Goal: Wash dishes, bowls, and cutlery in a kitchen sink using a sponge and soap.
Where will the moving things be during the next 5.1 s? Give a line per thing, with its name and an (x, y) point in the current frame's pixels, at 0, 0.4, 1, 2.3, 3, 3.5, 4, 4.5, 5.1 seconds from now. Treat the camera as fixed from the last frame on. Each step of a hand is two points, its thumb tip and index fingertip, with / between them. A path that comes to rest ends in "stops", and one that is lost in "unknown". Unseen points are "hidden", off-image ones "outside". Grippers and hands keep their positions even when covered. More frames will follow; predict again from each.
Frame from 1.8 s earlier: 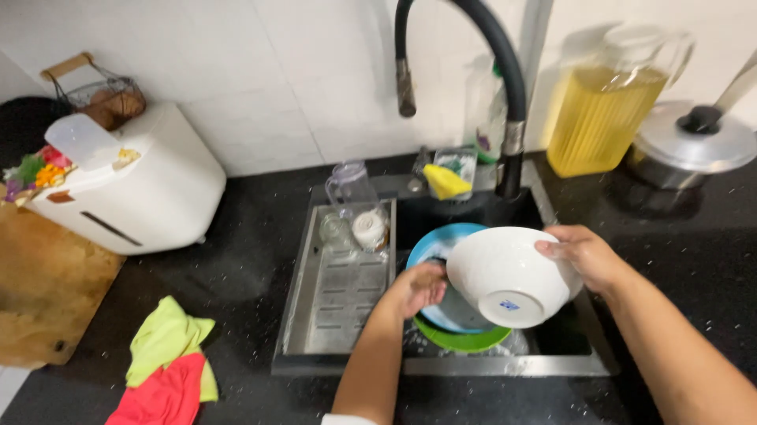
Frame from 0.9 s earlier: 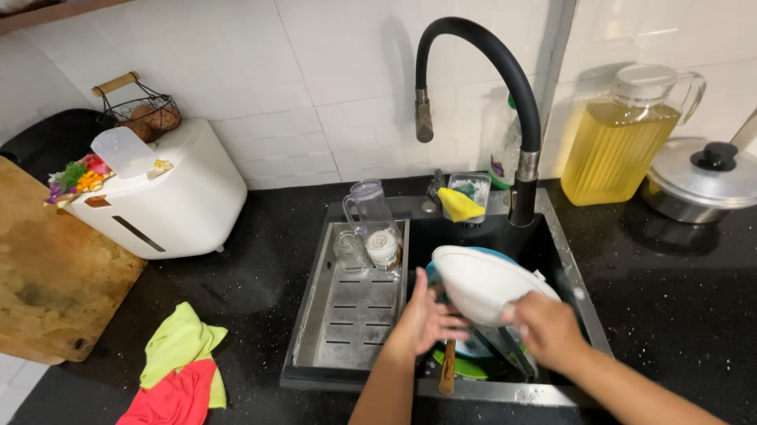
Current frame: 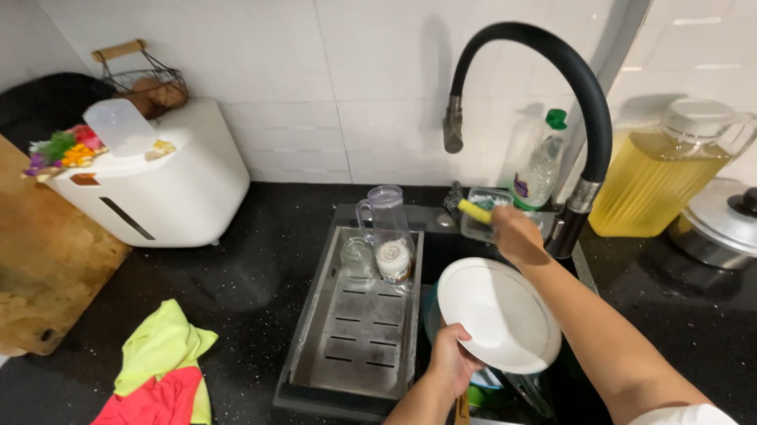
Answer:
white ceramic bowl: (498, 315) (492, 313) (516, 316) (528, 330) (525, 325) (513, 315) (506, 309) (522, 328) (529, 320)
yellow sponge: (475, 211) (476, 222) (473, 311) (492, 290) (483, 296) (478, 297) (486, 349) (486, 343) (485, 335)
left hand: (467, 333)/(477, 314) (464, 333)/(466, 311) (486, 342)/(470, 291) (497, 350)/(478, 303) (488, 348)/(475, 304) (472, 313)/(471, 304) (465, 313)/(455, 296) (467, 320)/(480, 312) (470, 317)/(482, 309)
right hand: (499, 227)/(497, 223) (489, 226)/(493, 220) (487, 345)/(478, 328) (497, 315)/(490, 293) (488, 326)/(483, 308) (497, 324)/(493, 289) (496, 359)/(489, 328) (489, 313)/(484, 273) (494, 344)/(479, 302)

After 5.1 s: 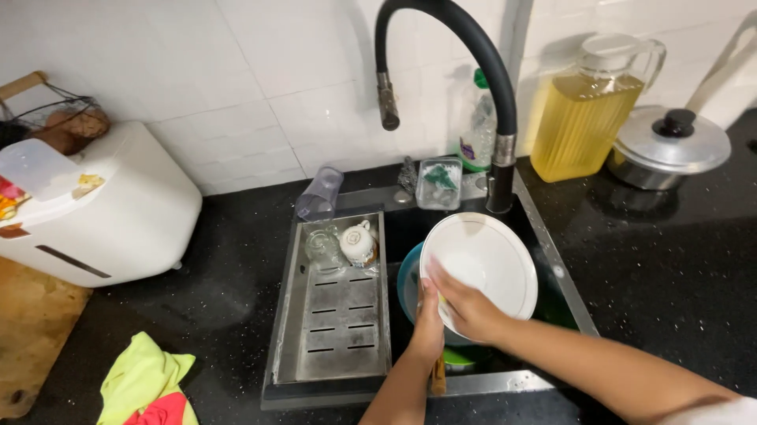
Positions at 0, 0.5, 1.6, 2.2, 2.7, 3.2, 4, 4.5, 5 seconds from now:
white ceramic bowl: (479, 274) (478, 274) (465, 267) (470, 275) (462, 259) (458, 277) stops
yellow sponge: (441, 296) (436, 287) (464, 283) (456, 237) hidden hidden (456, 243) (441, 252) (452, 282)
left hand: (424, 283)/(438, 273) (421, 283)/(436, 272) (414, 280)/(418, 263) (420, 282)/(427, 274) (411, 280)/(410, 263) (404, 273)/(419, 260) (432, 269)/(447, 271) (429, 270)/(444, 272) (417, 269)/(434, 264)
right hand: (451, 303)/(429, 267) (451, 295)/(430, 258) (478, 295)/(456, 262) (471, 259)/(452, 230) (470, 283)/(465, 273) (506, 244)/(495, 261) (463, 242)/(465, 227) (455, 258)/(448, 245) (440, 301)/(456, 284)

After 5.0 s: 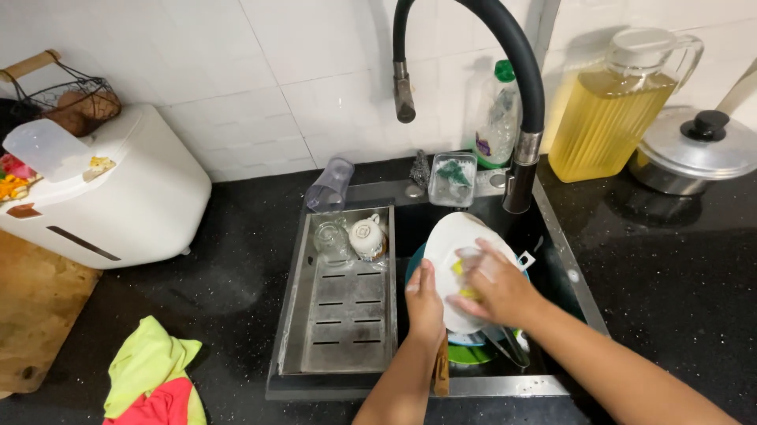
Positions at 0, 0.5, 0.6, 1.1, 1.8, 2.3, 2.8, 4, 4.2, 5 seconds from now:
white ceramic bowl: (471, 269) (474, 269) (474, 270) (478, 276) (473, 277) (463, 273) (476, 283) (472, 280) (461, 271) (457, 277)
yellow sponge: (464, 277) hidden hidden hidden (496, 244) (504, 268) (474, 251) (492, 236) (491, 288) (467, 178)
left hand: (427, 261)/(445, 257) (431, 263)/(450, 263) (435, 263)/(451, 260) (441, 267)/(458, 279) (414, 266)/(433, 252) (407, 267)/(421, 256) (426, 264)/(438, 259) (423, 263)/(439, 253) (410, 264)/(430, 251) (419, 263)/(427, 254)
right hand: (450, 296)/(467, 279) (474, 236)/(474, 229) (463, 251)/(458, 241) (454, 275)/(447, 251) (506, 247)/(495, 232) (499, 285)/(511, 252) (497, 281)/(477, 250) (491, 238)/(481, 227) (487, 294)/(493, 258) (398, 134)/(402, 96)

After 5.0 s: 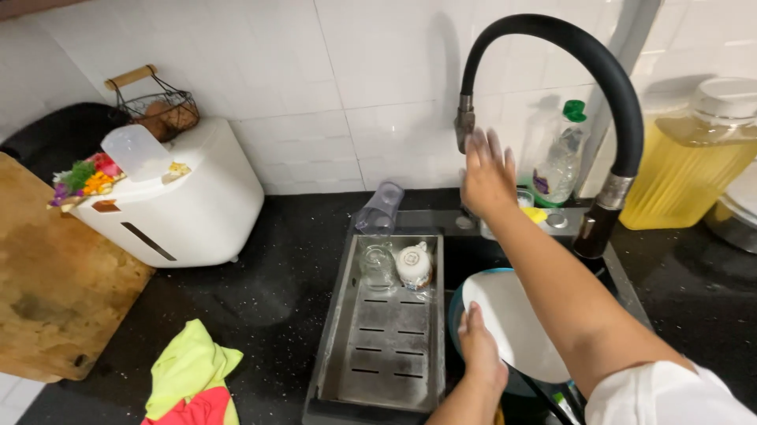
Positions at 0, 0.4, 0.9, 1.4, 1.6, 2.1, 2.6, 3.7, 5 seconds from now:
white ceramic bowl: (515, 325) (518, 325) (520, 329) (542, 325) (551, 331) (572, 332) (560, 324) (559, 309) (590, 333)
left hand: (474, 304)/(481, 296) (474, 304)/(488, 299) (479, 305)/(488, 297) (516, 314)/(520, 300) (527, 315)/(528, 294) (558, 307)/(564, 288) (544, 299)/(548, 287) (533, 300)/(505, 288) (520, 289)/(530, 318)
right hand: (464, 173)/(473, 137) (465, 153)/(462, 121) (454, 253)/(452, 226) (547, 279)/(543, 272) (535, 279)/(530, 274) (540, 279)/(533, 275) (553, 260)/(541, 282) (593, 273)/(583, 273) (573, 317)/(567, 295)

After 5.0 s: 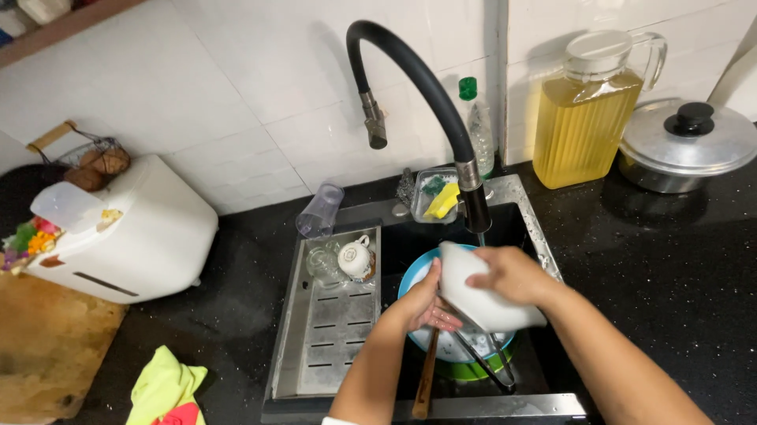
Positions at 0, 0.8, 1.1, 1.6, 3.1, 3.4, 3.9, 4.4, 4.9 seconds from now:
white ceramic bowl: (487, 293) (485, 287) (482, 278) (463, 277) (476, 265) (464, 270) (478, 283) (474, 280) (472, 283)
left hand: (436, 261)/(457, 285) (442, 305)/(463, 293) (440, 304)/(453, 288) (435, 304)/(430, 272) (437, 282)/(453, 278) (434, 284)/(447, 280) (428, 279)/(455, 280) (421, 279)/(447, 279) (422, 278)/(450, 281)
right hand: (470, 282)/(469, 261) (440, 258)/(438, 264) (442, 270)/(445, 274) (476, 285)/(467, 269) (514, 267)/(513, 259) (475, 277)/(485, 230) (451, 291)/(443, 254) (460, 302)/(456, 271) (464, 307)/(468, 286)

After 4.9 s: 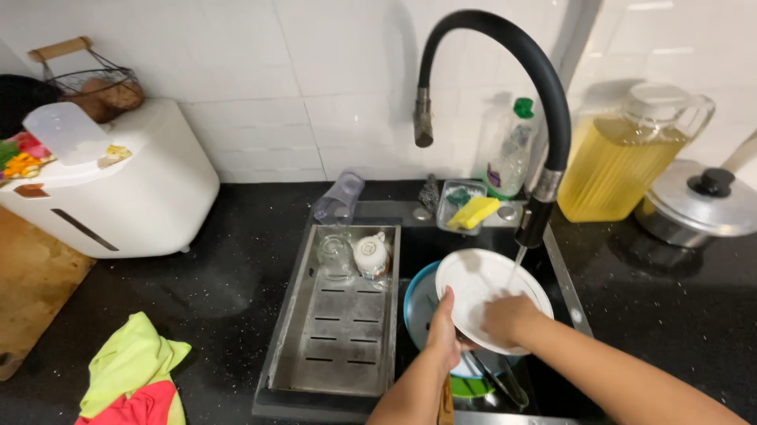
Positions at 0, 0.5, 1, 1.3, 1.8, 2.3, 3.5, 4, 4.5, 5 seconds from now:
white ceramic bowl: (493, 300) (485, 295) (487, 296) (495, 305) (493, 304) (352, 270) (287, 318) stops
left hand: (445, 288)/(467, 295) (445, 283)/(452, 283) (450, 292)/(475, 301) (432, 282)/(453, 298) (458, 273)/(452, 265) (278, 279)/(285, 280) (231, 325)/(242, 327) (242, 329)/(237, 324) stops
right hand: (484, 323)/(486, 302) (417, 160)/(410, 120) (498, 343)/(482, 314) (521, 308)/(515, 301) (540, 272)/(529, 276) (485, 274)/(483, 239) (457, 283)/(446, 289) (363, 222)/(367, 208) (359, 212)/(355, 177) (385, 228)/(354, 207)

